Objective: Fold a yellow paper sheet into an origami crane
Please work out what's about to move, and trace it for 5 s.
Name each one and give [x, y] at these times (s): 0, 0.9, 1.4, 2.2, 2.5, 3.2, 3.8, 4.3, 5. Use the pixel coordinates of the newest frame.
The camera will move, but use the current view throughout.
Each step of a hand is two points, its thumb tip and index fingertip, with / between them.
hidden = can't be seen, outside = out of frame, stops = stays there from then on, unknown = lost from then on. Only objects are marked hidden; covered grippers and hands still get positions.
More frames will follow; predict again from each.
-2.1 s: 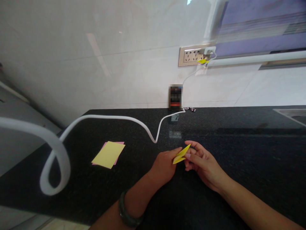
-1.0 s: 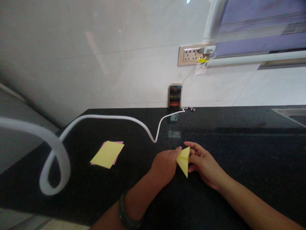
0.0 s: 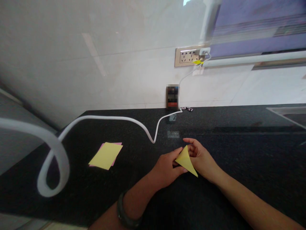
folded yellow origami paper: [186, 160] [180, 151] [177, 149] [181, 153] [181, 153] stops
left hand: [188, 172]/[184, 148] [185, 161]/[184, 155] [182, 155]/[182, 154] [181, 155]/[184, 162] [182, 156]/[184, 164] [183, 156]/[183, 164] [183, 157]/[184, 166] [184, 155]/[184, 161] [180, 152]/[182, 158]
right hand: [184, 158]/[184, 141] [189, 147]/[187, 138] [182, 155]/[181, 156] [186, 149]/[183, 149] [186, 149]/[183, 150] [187, 149]/[184, 151] [188, 148]/[184, 150] [187, 149]/[183, 152] [188, 150]/[185, 153]

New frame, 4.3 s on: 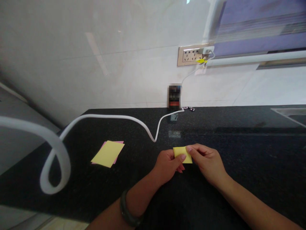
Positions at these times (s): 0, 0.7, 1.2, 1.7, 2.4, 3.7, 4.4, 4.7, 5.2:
folded yellow origami paper: [183, 155] [184, 155] [184, 155] [185, 161] [180, 152] [179, 153] [182, 153] [185, 151] [182, 151]
left hand: [185, 155]/[186, 160] [182, 152]/[184, 158] [176, 148]/[178, 161] [187, 160]/[185, 163] [179, 151]/[180, 152] [179, 150]/[180, 154] [177, 148]/[178, 152] [181, 151]/[183, 156] [179, 149]/[182, 151]
right hand: [189, 149]/[185, 152] [190, 149]/[187, 153] [190, 150]/[187, 154] [187, 153]/[185, 158] [179, 161]/[183, 164] [186, 152]/[187, 160] [184, 151]/[185, 154] [187, 149]/[188, 154] [189, 148]/[188, 154]

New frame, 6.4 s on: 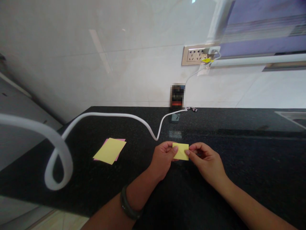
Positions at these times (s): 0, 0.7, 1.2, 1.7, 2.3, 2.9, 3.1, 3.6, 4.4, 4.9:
folded yellow origami paper: [180, 151] [182, 153] [183, 155] [183, 156] stops
left hand: [178, 147]/[179, 147] [178, 147]/[183, 147] [178, 147]/[182, 148] [178, 148]/[182, 151] [182, 151]/[181, 153] [181, 149]/[179, 155] [179, 147]/[179, 155] [179, 147]/[182, 153] stops
right hand: [187, 152]/[190, 150] [191, 154]/[184, 148] [194, 160]/[185, 155] [194, 162]/[183, 156] [191, 162]/[182, 158] [190, 163]/[182, 159] [190, 163]/[181, 159] [191, 163]/[181, 159] [191, 158]/[182, 155] [184, 157]/[189, 161]

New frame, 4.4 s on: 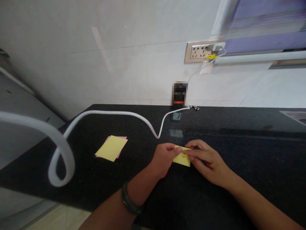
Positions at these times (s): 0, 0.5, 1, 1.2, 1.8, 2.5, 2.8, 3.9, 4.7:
folded yellow origami paper: [182, 156] [182, 156] [182, 155] [184, 156] [189, 153] [181, 149] [182, 149] [184, 148] [186, 149]
left hand: [182, 148]/[183, 150] [183, 148]/[183, 151] [182, 148]/[182, 151] [178, 142]/[184, 151] [189, 153]/[187, 157] [182, 148]/[186, 151] [181, 149]/[186, 151] [183, 149]/[187, 151] [187, 152]/[188, 157]
right hand: [193, 157]/[184, 153] [185, 155]/[191, 160] [187, 156]/[191, 163] [189, 155]/[192, 162] [192, 147]/[191, 153] [193, 150]/[193, 148] [192, 152]/[193, 150] [191, 151]/[188, 152] [191, 150]/[190, 153]

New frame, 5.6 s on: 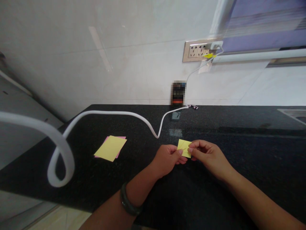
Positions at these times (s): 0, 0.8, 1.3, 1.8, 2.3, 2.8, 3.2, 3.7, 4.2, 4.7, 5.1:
left hand: [185, 151]/[187, 156] [181, 143]/[188, 155] [181, 144]/[187, 152] [181, 146]/[187, 153] [186, 151]/[187, 157] [184, 151]/[187, 158] [182, 147]/[186, 152] [182, 147]/[186, 153] [184, 148]/[188, 156] [187, 153]/[189, 153] [186, 152]/[188, 158]

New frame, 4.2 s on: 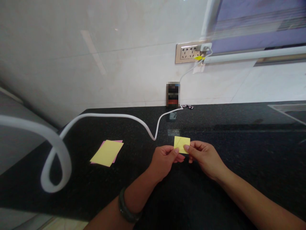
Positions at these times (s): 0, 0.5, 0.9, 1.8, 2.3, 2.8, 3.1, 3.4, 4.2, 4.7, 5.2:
folded yellow origami paper: [182, 145] [181, 148] [183, 147] [187, 151] [182, 149] [179, 146] [180, 149] [181, 153] [179, 152] [177, 154] [177, 154]
left hand: [180, 148]/[184, 156] [183, 153]/[185, 153] [182, 152]/[184, 158] [184, 156]/[185, 163] [177, 147]/[177, 151] [171, 142]/[177, 144] [176, 146]/[177, 147] [179, 151]/[180, 149] [175, 145]/[181, 146] [175, 145]/[179, 147] [175, 144]/[180, 148]
right hand: [185, 146]/[186, 153] [184, 149]/[185, 156] [187, 146]/[188, 152] [184, 150]/[186, 153] [186, 149]/[186, 150] [190, 153]/[183, 149] [191, 152]/[185, 146] [185, 148]/[185, 149] [187, 152]/[181, 145] [190, 159]/[178, 151] [189, 160]/[178, 152]

